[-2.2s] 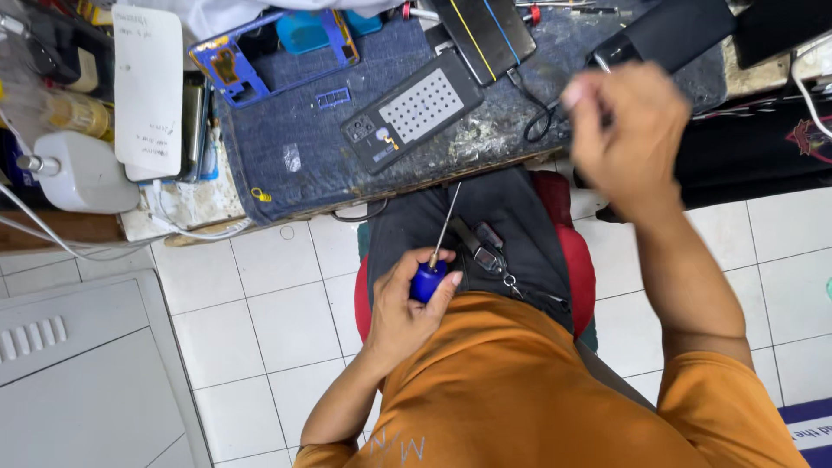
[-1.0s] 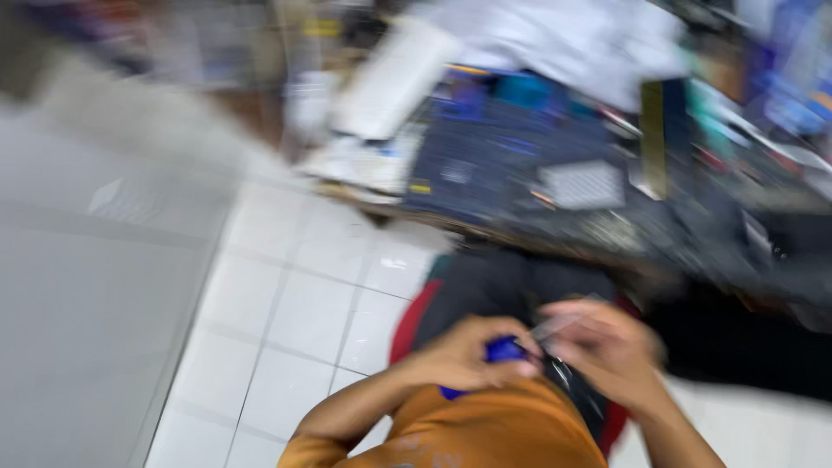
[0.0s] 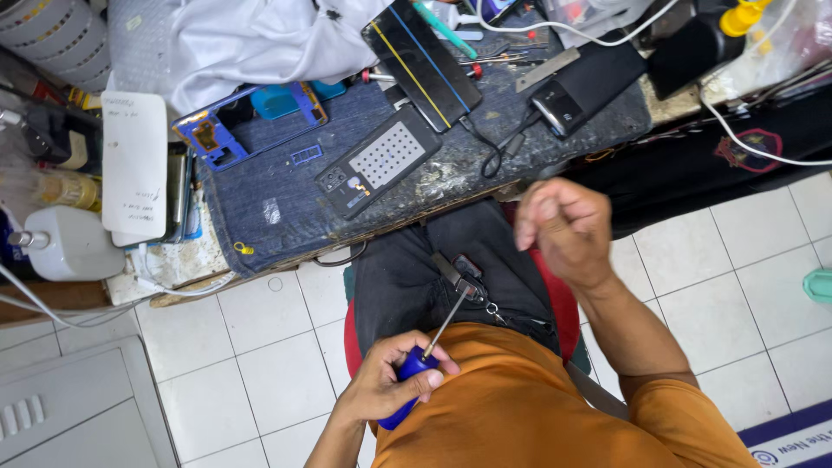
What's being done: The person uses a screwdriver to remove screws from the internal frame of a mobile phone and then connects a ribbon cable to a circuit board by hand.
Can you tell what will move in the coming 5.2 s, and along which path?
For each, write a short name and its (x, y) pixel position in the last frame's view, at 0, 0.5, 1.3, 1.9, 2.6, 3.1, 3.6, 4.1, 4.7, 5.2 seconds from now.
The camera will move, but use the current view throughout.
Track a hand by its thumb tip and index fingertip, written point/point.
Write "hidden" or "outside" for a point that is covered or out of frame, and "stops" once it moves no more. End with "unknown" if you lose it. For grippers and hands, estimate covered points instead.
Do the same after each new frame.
blue rotary tool with thin metal shaft: (415, 368) (405, 359) (413, 356) (404, 323) (412, 326) (406, 300) (395, 301) (413, 317) (440, 299) (483, 290)
blue phone internal frame: (250, 124) (250, 124) (250, 124) (250, 124) (250, 124) (250, 124) (250, 124) (232, 144) (264, 148) (376, 213)
left hand: (438, 372)/(441, 360) (427, 360)/(433, 350) (430, 358)/(439, 344) (364, 296)/(370, 288) (350, 295)/(346, 283) (402, 317)/(374, 278) (400, 308)/(368, 270) (208, 173)/(154, 157) (219, 183)/(201, 173) (338, 228)/(314, 208)
right hand: (541, 202)/(528, 219) (469, 251)/(468, 248) (478, 247)/(483, 228) (417, 347)/(407, 325) (428, 345)/(414, 325) (418, 320)/(412, 293) (415, 321)/(405, 285) (425, 332)/(405, 307) (439, 308)/(423, 296) (477, 292)/(473, 286)

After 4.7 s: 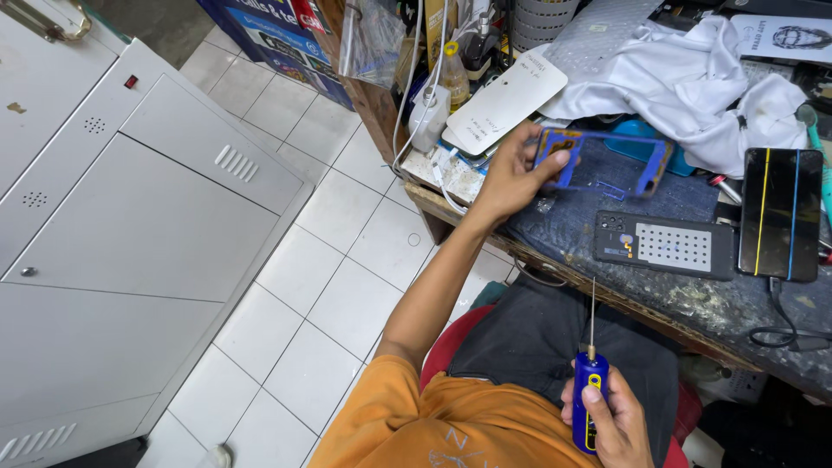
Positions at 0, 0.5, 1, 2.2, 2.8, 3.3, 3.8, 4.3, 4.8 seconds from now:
blue rotary tool with thin metal shaft: (591, 382) (641, 418) (645, 414) (596, 378) (642, 410) (653, 413) (650, 417) (631, 407) (621, 396)
blue phone internal frame: (602, 162) (626, 276) (638, 281) stops
left hand: (564, 156)/(556, 140) (596, 259)/(587, 229) (599, 305)/(592, 224) (594, 305)/(597, 233) stops
right hand: (588, 388)/(576, 364) (638, 414)/(630, 405) (642, 404)/(629, 408) (589, 375)/(589, 368) (633, 402)/(634, 396) (643, 406)/(642, 407) (640, 411)/(644, 407) (622, 402)/(627, 391) (612, 391)/(615, 380)

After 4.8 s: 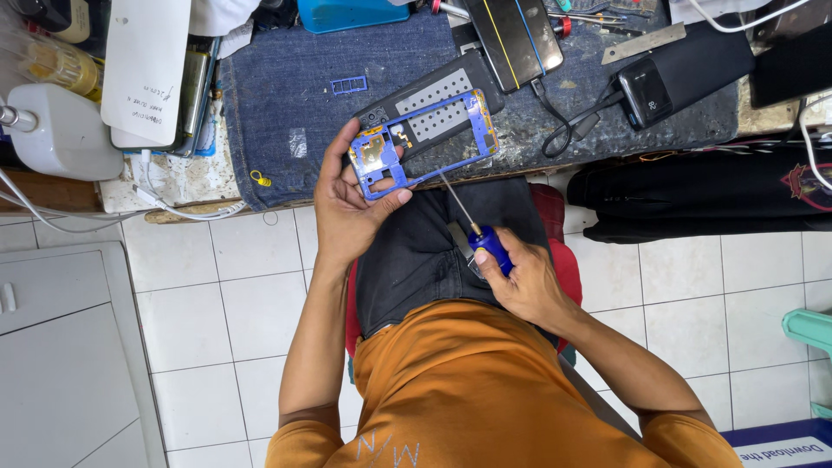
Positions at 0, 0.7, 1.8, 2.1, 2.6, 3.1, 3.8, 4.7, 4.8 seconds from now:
blue rotary tool with thin metal shaft: (487, 248) (473, 251) (488, 244) (551, 204) (503, 244) (554, 195) (480, 239) (450, 261) (450, 262)
blue phone internal frame: (421, 144) (423, 144) (417, 151) (442, 199) (386, 213) (430, 201) (357, 162) (382, 162) (385, 162)
left hand: (409, 192)/(354, 120) (411, 192)/(356, 121) (386, 199)/(342, 126) (396, 229)/(356, 146) (328, 195)/(419, 173) (284, 221)/(400, 169) (239, 197)/(305, 106) (280, 183)/(346, 115) (285, 184)/(348, 117)
right hand: (477, 253)/(477, 236) (463, 256)/(464, 239) (475, 251)/(480, 228) (505, 215)/(525, 193) (469, 249)/(483, 230) (518, 196)/(530, 178) (472, 235)/(462, 220) (441, 272)/(443, 241) (440, 273)/(442, 242)

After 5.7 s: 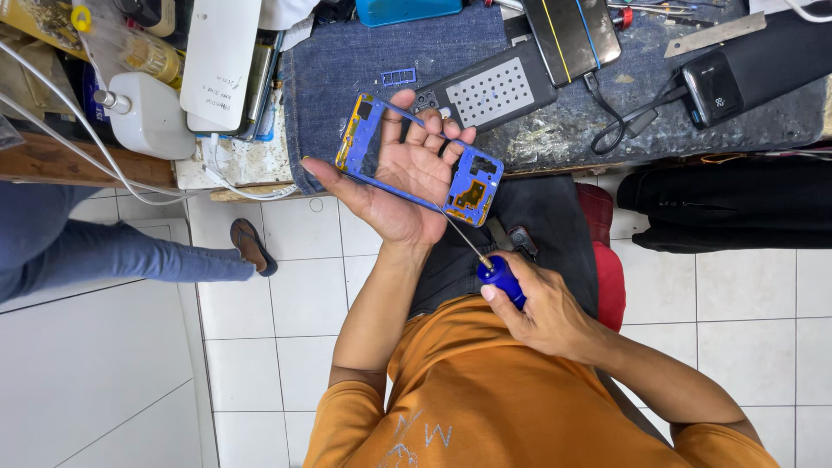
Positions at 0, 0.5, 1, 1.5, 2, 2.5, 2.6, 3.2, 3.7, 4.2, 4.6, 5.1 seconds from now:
blue rotary tool with thin metal shaft: (498, 278) (496, 275) (495, 274) (543, 303) (552, 288) (556, 288) (555, 291) (548, 296) (550, 289) (545, 302) stops
blue phone internal frame: (419, 160) (433, 167) (439, 167) (456, 271) (468, 290) stops
left hand: (304, 171)/(409, 105) (320, 173)/(427, 114) (329, 172)/(435, 113) (430, 199)/(496, 204) (445, 226)/(502, 224) (449, 224)/(506, 233) (450, 223)/(506, 234) (444, 221)/(502, 230) stops
right hand: (486, 289)/(490, 258) (484, 287)/(488, 255) (482, 286)/(487, 256) (533, 323)/(529, 279) (547, 308)/(544, 262) (553, 310)/(550, 261) (552, 311)/(550, 262) (548, 314)/(542, 269) (545, 311)/(540, 267) (547, 323)/(539, 278) (545, 328)/(535, 283) (540, 329)/(532, 287)

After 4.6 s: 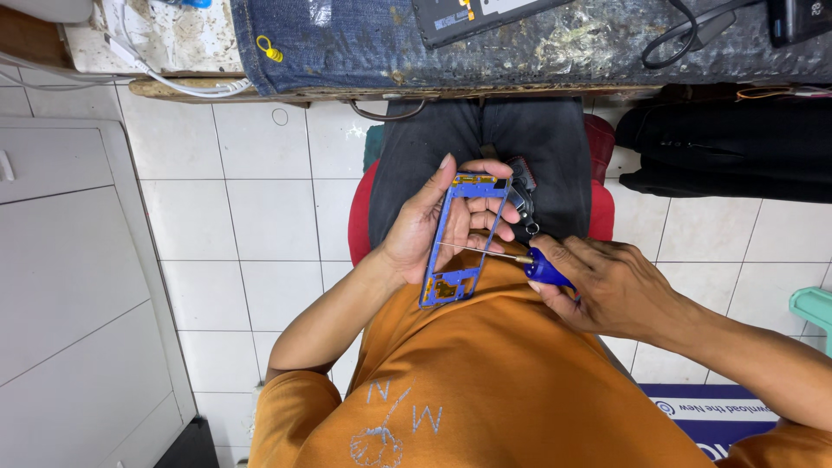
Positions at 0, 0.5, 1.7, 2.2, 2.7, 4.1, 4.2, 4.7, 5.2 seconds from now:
blue rotary tool with thin metal shaft: (546, 266) (542, 267) (536, 277) (534, 281) (529, 288) (551, 237) (553, 237) (567, 243) (559, 260)
blue phone internal frame: (464, 239) (463, 239) (462, 237) (460, 239) (458, 234) (469, 241) (468, 240) (436, 240) (430, 227)
left hand: (443, 156)/(507, 174) (442, 155)/(508, 175) (440, 155)/(503, 173) (436, 157)/(502, 173) (432, 153)/(498, 166) (399, 160)/(513, 174) (406, 162)/(514, 170) (433, 176)/(481, 161) (422, 156)/(474, 148)
right hand: (543, 289)/(539, 239) (538, 291)/(535, 244) (534, 296)/(531, 249) (529, 305)/(527, 260) (526, 308)/(522, 262) (540, 254)/(552, 204) (538, 250)/(550, 205) (548, 254)/(555, 207) (546, 276)/(551, 223)

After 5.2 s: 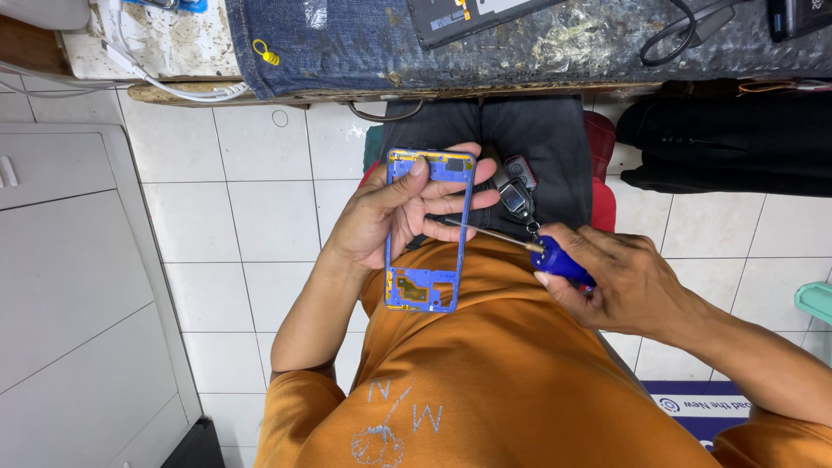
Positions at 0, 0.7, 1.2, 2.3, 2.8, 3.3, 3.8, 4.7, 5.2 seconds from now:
blue rotary tool with thin metal shaft: (558, 260) (550, 279) (548, 286) (572, 259) (569, 185) (515, 261) (499, 271) (509, 250) (491, 252)
blue phone internal frame: (428, 230) (419, 223) (416, 219) (401, 173) (398, 147) (313, 111) (307, 60) outside outside
left hand: (418, 159)/(470, 150) (400, 145)/(458, 133) (399, 139)/(457, 127) (332, 117)/(366, 62) (440, 201)/(415, 72) (236, 165)/(347, 49) (340, 88)/(332, 25) outside (459, 167)/(467, 153)
right hand: (546, 277)/(549, 224) (540, 293)/(537, 244) (538, 300)/(532, 252) (546, 283)/(543, 232) (512, 194)/(542, 150) (494, 277)/(497, 229) (478, 287)/(479, 238) (491, 266)/(488, 212) (477, 254)/(463, 223)

